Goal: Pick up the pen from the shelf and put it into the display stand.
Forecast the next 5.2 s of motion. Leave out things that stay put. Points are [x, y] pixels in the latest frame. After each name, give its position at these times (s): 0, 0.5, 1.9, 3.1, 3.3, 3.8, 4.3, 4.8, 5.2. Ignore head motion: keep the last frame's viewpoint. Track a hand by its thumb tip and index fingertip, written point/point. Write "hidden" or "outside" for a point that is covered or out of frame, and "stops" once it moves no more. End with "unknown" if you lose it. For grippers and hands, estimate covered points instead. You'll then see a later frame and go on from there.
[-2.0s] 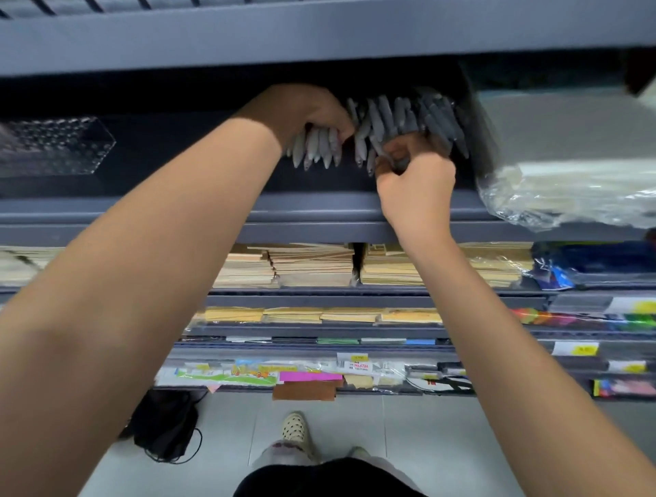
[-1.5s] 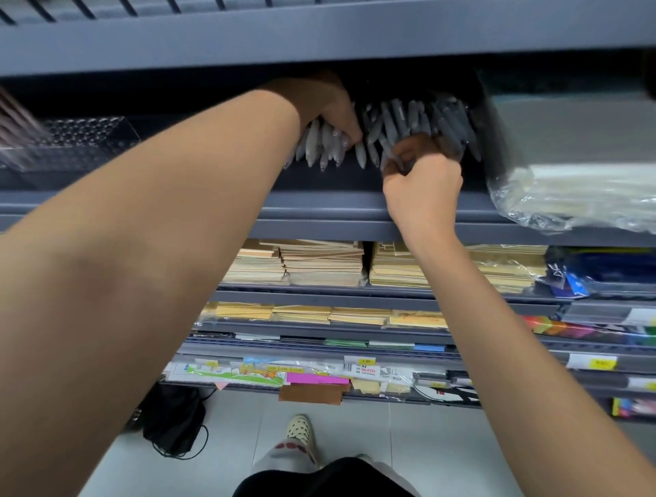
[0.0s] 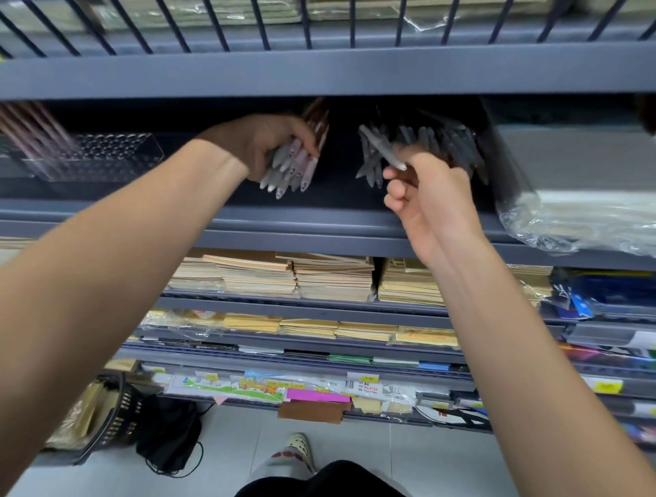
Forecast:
bunch of pink and gray pens: [297, 159] [312, 164] [150, 268] outside outside outside outside outside outside
gray pen: [382, 148] [354, 138] [279, 244] outside outside outside outside outside outside
pink pen: hidden hidden [180, 258] outside outside outside outside outside outside
left hand: [313, 160]/[307, 165] [330, 176]/[331, 169] [186, 284]/[192, 267] outside outside outside outside outside outside
right hand: [397, 163]/[391, 163] [349, 162]/[348, 160] [264, 265]/[273, 266] outside outside outside outside outside outside

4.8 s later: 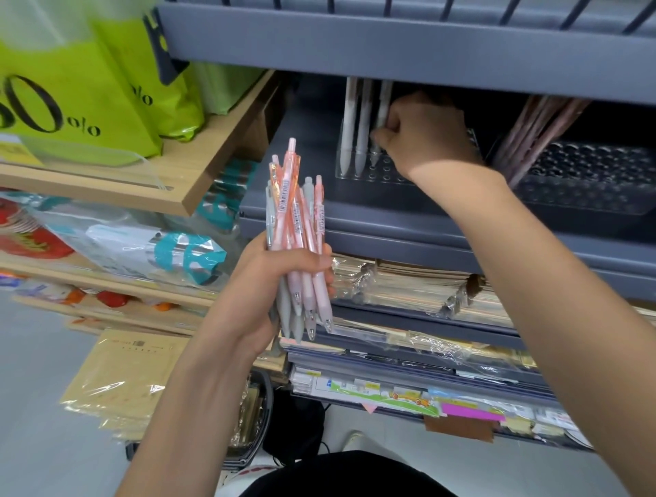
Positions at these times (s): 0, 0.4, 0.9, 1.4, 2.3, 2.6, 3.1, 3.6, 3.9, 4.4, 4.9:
bunch of pink and gray pens: [297, 242] [316, 239] [330, 237] [354, 229] [442, 230] [443, 236] [445, 245] [448, 249] [443, 262] [439, 265] [430, 248]
pink pen: [320, 241] [337, 238] [351, 231] [408, 220] [629, 131] [573, 126] [551, 132] [555, 137] hidden hidden hidden
pink pen: hidden hidden hidden hidden [426, 196] [425, 198] [429, 208] [434, 207] [456, 218] [478, 177] [647, 162]
left hand: [331, 264]/[328, 247] [347, 261]/[345, 245] [362, 264]/[357, 242] [389, 248]/[382, 233] [475, 260]/[478, 246] [471, 264]/[482, 251] [471, 273]/[489, 260] [478, 282]/[489, 258] [477, 296]/[465, 253] [477, 295]/[458, 257] [464, 278]/[459, 246]
right hand: [375, 122]/[394, 126] [376, 122]/[393, 128] [384, 135]/[395, 156] [418, 182]/[413, 192] outside [617, 107]/[595, 101] [588, 99]/[573, 99] [607, 93]/[600, 95] [496, 162]/[492, 176] [506, 125]/[502, 128] outside

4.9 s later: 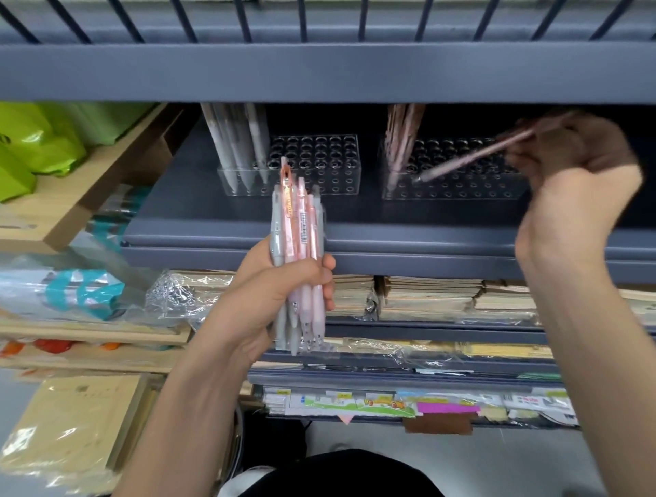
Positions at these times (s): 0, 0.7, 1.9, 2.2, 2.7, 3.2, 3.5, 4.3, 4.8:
bunch of pink and gray pens: [297, 256] [283, 251] [203, 241] [166, 242] [136, 252] [129, 256] [136, 255] [194, 252] [252, 256]
pink pen: [487, 151] [417, 135] hidden hidden hidden hidden hidden hidden hidden
gray pen: hidden hidden [264, 205] [279, 139] [256, 140] [252, 141] stops
pink pen: hidden hidden hidden hidden hidden hidden hidden [201, 257] [267, 254]
left hand: [329, 283]/[330, 250] [315, 272]/[311, 251] [241, 258]/[233, 232] [193, 259]/[200, 226] [160, 270]/[173, 233] [149, 275]/[169, 237] [157, 273]/[174, 237] [224, 275]/[231, 240] [298, 280]/[281, 250]
right hand: [539, 133]/[546, 123] [435, 106]/[434, 109] [278, 154]/[278, 164] [306, 121]/[309, 111] [253, 113]/[272, 138] [243, 116]/[267, 132] [245, 127]/[272, 140] [224, 184]/[230, 193] [273, 223]/[279, 221]

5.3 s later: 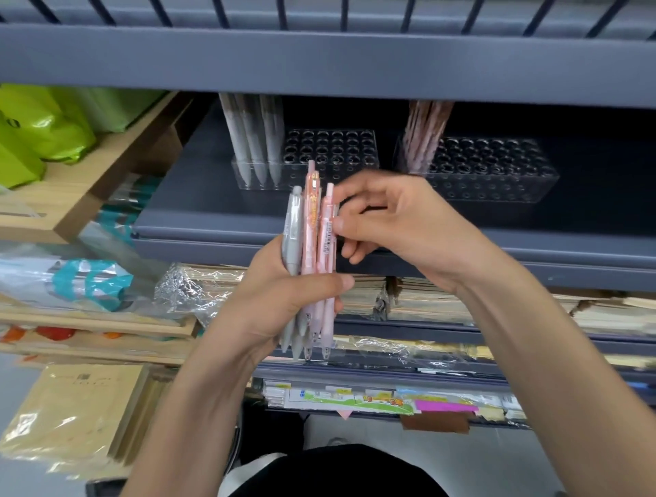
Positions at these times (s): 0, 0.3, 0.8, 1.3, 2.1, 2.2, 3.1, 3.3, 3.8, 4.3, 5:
bunch of pink and gray pens: [309, 261] [320, 262] [343, 257] [337, 247] [331, 254] [332, 256] [299, 283] [265, 284] [188, 284] [192, 288] [211, 292]
pink pen: [331, 261] [360, 268] [414, 256] [461, 202] [443, 143] [439, 143] [429, 145] hidden hidden hidden hidden
gray pen: hidden [344, 242] [370, 243] [357, 233] [349, 241] [351, 241] [354, 272] [344, 221] [314, 106] [290, 119] [294, 118]
pink pen: hidden hidden hidden hidden hidden hidden [324, 285] [287, 289] [215, 288] [219, 296] [239, 309]
left hand: [350, 286]/[336, 257] [363, 270]/[358, 248] [387, 278]/[369, 253] [373, 257]/[363, 237] [364, 260]/[355, 251] [364, 260]/[356, 255] [332, 280]/[329, 263] [296, 284]/[293, 272] [219, 269]/[219, 263] [221, 283]/[224, 281] [242, 296]/[253, 295]
right hand: [332, 224]/[327, 204] [365, 212]/[367, 196] [420, 207]/[427, 195] [480, 186]/[471, 183] [459, 117]/[456, 110] [456, 111]/[455, 105] [370, 221]/[365, 225] [384, 171]/[369, 167] [348, 106]/[346, 113] [309, 88]/[306, 100] [236, 249]/[247, 248]

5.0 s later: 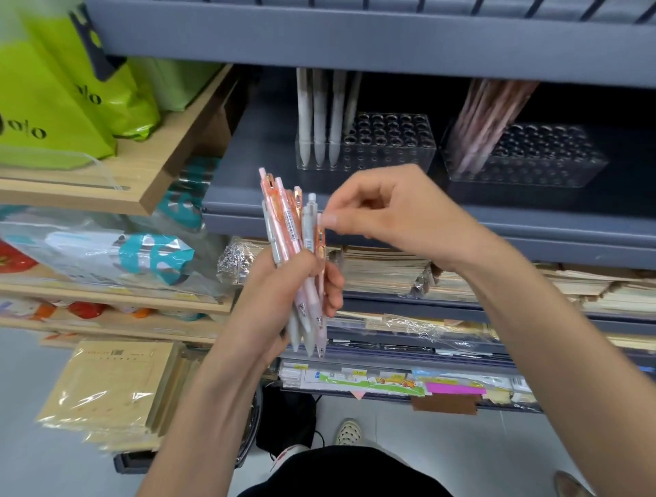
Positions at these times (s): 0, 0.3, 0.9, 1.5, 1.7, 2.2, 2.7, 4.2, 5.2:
bunch of pink and gray pens: [296, 261] [321, 268] [407, 297] [447, 270] [454, 274] [450, 274] [414, 277] [471, 273] [457, 284]
pink pen: [321, 277] [345, 287] [460, 270] [572, 107] [535, 107] [497, 118] [505, 115] [505, 115] hidden
pink pen: [295, 241] [323, 248] [413, 283] [450, 255] [455, 259] [450, 258] [417, 266] [514, 240] [508, 118]
pink pen: hidden hidden hidden hidden hidden hidden hidden [485, 251] [470, 265]
left hand: [322, 266]/[337, 264] [347, 277]/[360, 273] [436, 309]/[455, 310] [477, 256]/[471, 250] [483, 260]/[475, 250] [483, 267]/[473, 265] [453, 275]/[439, 259] [516, 268]/[496, 261] [481, 271]/[480, 259]
right hand: [322, 221]/[329, 221] [344, 245]/[350, 235] [465, 257]/[458, 245] [592, 109]/[602, 98] [557, 84]/[553, 93] [511, 79]/[492, 99] [543, 87]/[528, 95] [535, 204]/[519, 205] [539, 80]/[532, 64]

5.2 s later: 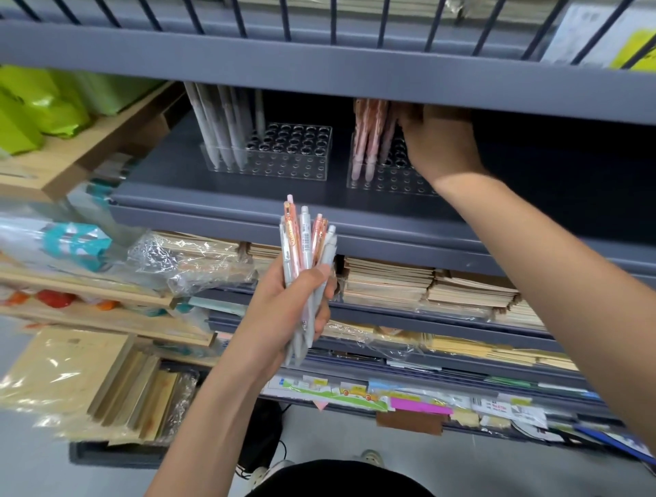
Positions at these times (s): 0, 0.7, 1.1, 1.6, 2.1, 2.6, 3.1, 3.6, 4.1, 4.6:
bunch of pink and gray pens: [305, 277] [307, 281] [326, 286] [316, 279] [307, 278] [300, 282] [300, 286] [257, 288] [191, 292] [173, 267]
pink pen: [296, 256] [298, 260] [326, 255] [413, 143] [395, 131] [393, 129] [391, 132] [358, 139] hidden hidden
gray pen: hidden hidden hidden hidden hidden [321, 282] [317, 285] [277, 286] [215, 263] [241, 160]
left hand: [328, 266]/[332, 255] [330, 278]/[334, 266] [352, 266]/[357, 275] [337, 253]/[341, 262] [328, 261]/[329, 260] [331, 272]/[327, 270] [316, 272]/[320, 264] [281, 274]/[282, 266] [207, 279]/[213, 276] [192, 254]/[189, 254]
right hand: [404, 97]/[409, 83] [343, 150]/[343, 161] [331, 211]/[331, 218] [458, 122]/[452, 120] [419, 111]/[416, 109] [418, 90]/[414, 102] [402, 87]/[414, 78] [284, 236]/[290, 239] [241, 212]/[246, 199] [254, 152]/[247, 149]

